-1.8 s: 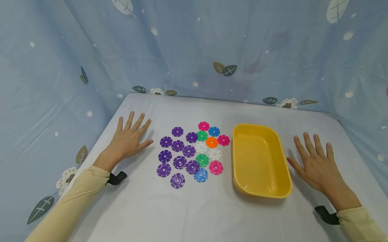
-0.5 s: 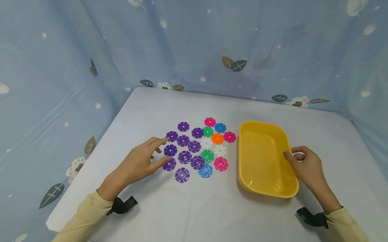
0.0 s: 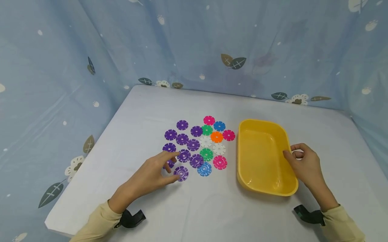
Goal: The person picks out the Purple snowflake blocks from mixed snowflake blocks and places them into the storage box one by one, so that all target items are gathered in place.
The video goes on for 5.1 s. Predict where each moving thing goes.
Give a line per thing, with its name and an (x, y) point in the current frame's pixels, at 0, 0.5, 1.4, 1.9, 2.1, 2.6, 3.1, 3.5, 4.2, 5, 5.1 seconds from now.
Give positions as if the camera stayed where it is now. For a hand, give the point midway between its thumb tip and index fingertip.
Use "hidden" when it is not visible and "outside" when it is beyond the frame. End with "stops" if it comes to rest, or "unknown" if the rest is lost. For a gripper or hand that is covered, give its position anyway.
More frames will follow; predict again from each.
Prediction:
purple snowflake block: (181, 173) (181, 173) (181, 174) (178, 174) (178, 173) (181, 171) (185, 161) (202, 155) (251, 160) (271, 168) (272, 170)
left hand: (178, 168) (181, 173) (183, 174) (180, 175) (180, 175) (183, 174) (190, 164) (207, 158) (255, 164) (275, 173) (275, 175)

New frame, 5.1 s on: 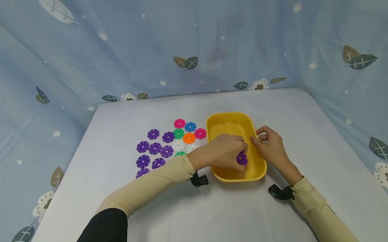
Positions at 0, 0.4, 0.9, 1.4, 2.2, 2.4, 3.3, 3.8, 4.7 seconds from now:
purple snowflake block: (241, 159) (246, 160) (249, 164) (250, 166) (249, 168) (249, 167) (245, 170) stops
left hand: (243, 163) (246, 165) (250, 170) (253, 170) (253, 170) (252, 169) (170, 128) (149, 149) (139, 174)

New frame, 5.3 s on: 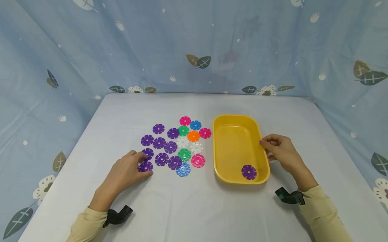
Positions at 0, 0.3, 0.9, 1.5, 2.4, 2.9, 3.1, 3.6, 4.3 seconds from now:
purple snowflake block: (145, 167) (145, 168) (145, 168) (145, 170) (144, 170) (156, 159) (164, 157) (194, 149) (238, 151)
left hand: (146, 167) (145, 169) (144, 170) (145, 172) (145, 171) (158, 162) (168, 159) (197, 152) (243, 156)

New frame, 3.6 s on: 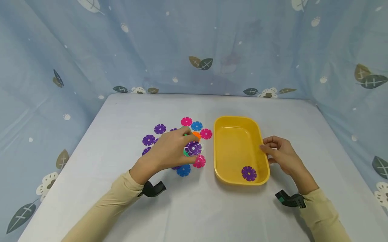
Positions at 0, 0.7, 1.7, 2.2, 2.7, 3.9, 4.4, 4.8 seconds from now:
purple snowflake block: (193, 149) (237, 152) (245, 155) (246, 155) (249, 157) (249, 159) stops
left hand: (197, 152) (242, 156) (248, 160) (249, 158) (253, 161) (254, 160) (252, 151) (226, 127)

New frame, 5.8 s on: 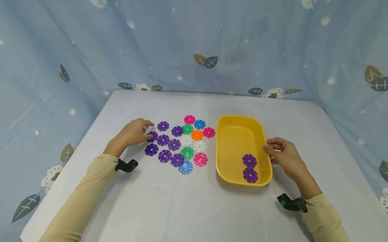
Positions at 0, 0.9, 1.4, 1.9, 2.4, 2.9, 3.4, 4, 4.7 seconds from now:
purple snowflake block: (152, 136) (151, 136) (151, 135) (151, 135) (151, 135) (153, 129) (172, 130) (199, 126) (232, 132)
left hand: (150, 132) (150, 136) (149, 136) (151, 136) (151, 136) (154, 130) (174, 132) (201, 130) (235, 135)

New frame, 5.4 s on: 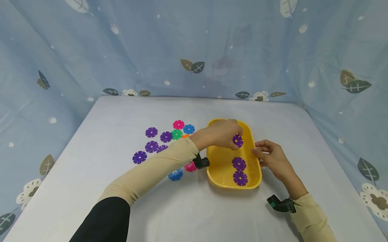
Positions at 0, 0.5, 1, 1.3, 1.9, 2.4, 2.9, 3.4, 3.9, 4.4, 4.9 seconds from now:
purple snowflake block: (237, 141) (240, 146) (241, 149) (241, 150) (240, 151) (236, 152) stops
left hand: (239, 144) (241, 150) (241, 152) (243, 153) (243, 153) (242, 145) (220, 122) (164, 122) (144, 129) (148, 132) (148, 132)

